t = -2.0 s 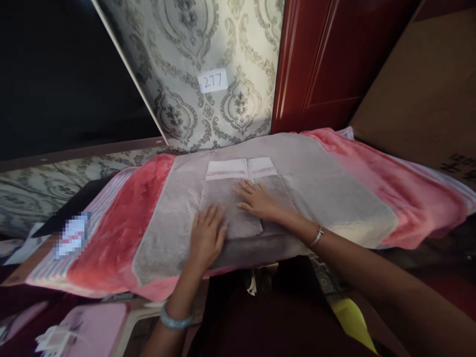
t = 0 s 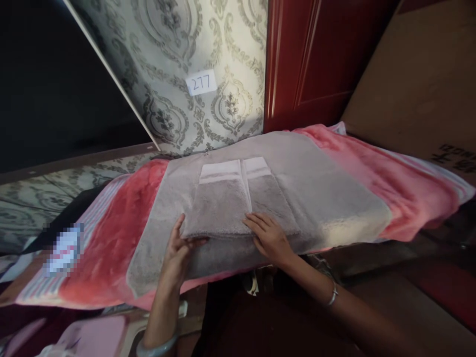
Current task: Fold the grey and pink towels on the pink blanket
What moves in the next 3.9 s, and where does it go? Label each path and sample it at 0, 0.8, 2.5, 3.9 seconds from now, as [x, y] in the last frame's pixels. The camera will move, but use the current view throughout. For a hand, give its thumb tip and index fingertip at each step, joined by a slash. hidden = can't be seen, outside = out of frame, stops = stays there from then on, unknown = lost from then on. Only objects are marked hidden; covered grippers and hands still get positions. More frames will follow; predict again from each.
left hand: [195, 239]/[186, 216] [189, 238]/[199, 216] outside outside

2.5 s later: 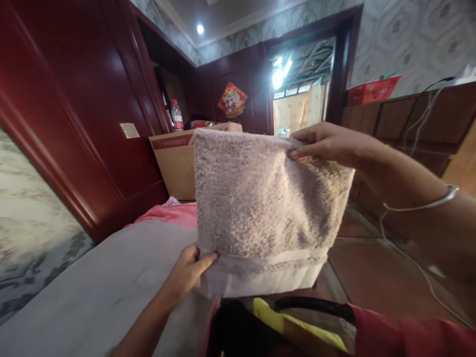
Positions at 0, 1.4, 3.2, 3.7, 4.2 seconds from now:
small grey towel with white border: [268, 213] [292, 205] hidden hidden hidden
left hand: [221, 254]/[220, 256] [267, 200]/[264, 202] outside unknown
right hand: [285, 148]/[284, 155] [311, 173]/[306, 178] unknown

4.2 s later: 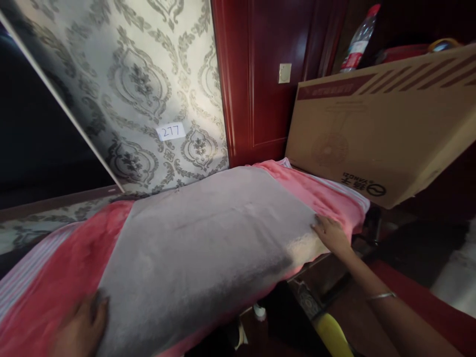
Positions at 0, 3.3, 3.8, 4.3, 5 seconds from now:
large grey towel: [208, 243] [218, 224] [216, 224] [217, 220] [215, 225]
left hand: [103, 298]/[100, 297] [137, 209]/[131, 217] [136, 208]/[130, 213] [137, 207]/[131, 209] [175, 206]/[174, 199]
right hand: [314, 223]/[312, 216] [266, 176]/[270, 178] [261, 168]/[265, 172] [262, 166]/[264, 166] [223, 187]/[221, 182]

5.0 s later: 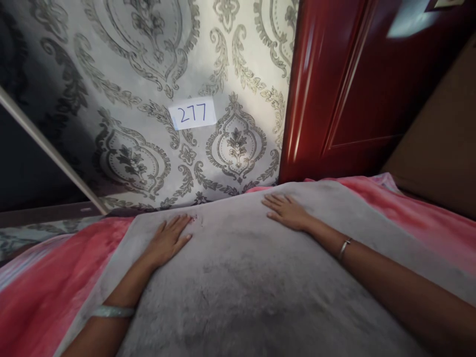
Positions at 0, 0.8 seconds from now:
large grey towel: [249, 283] [260, 301]
left hand: [187, 235]/[189, 219] [153, 225]/[150, 217]
right hand: [268, 213]/[262, 201] [321, 193]/[324, 188]

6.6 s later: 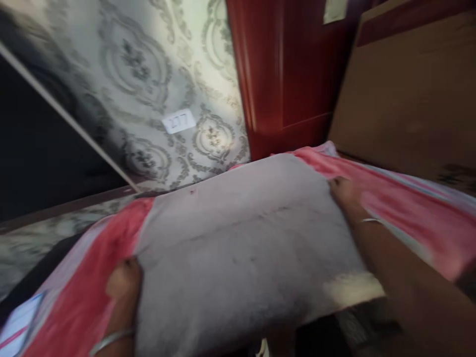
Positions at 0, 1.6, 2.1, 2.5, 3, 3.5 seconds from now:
large grey towel: [245, 243] [251, 226] [254, 230] [255, 232] [258, 236] [247, 242]

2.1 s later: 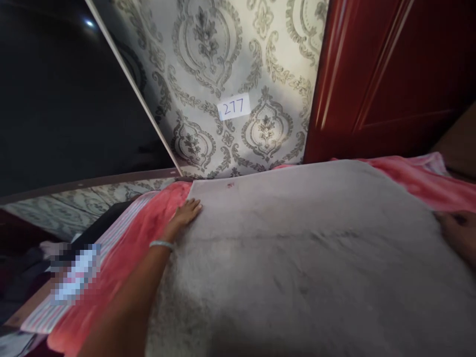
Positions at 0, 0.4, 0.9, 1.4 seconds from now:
large grey towel: [294, 241] [295, 245] [296, 249] [284, 253]

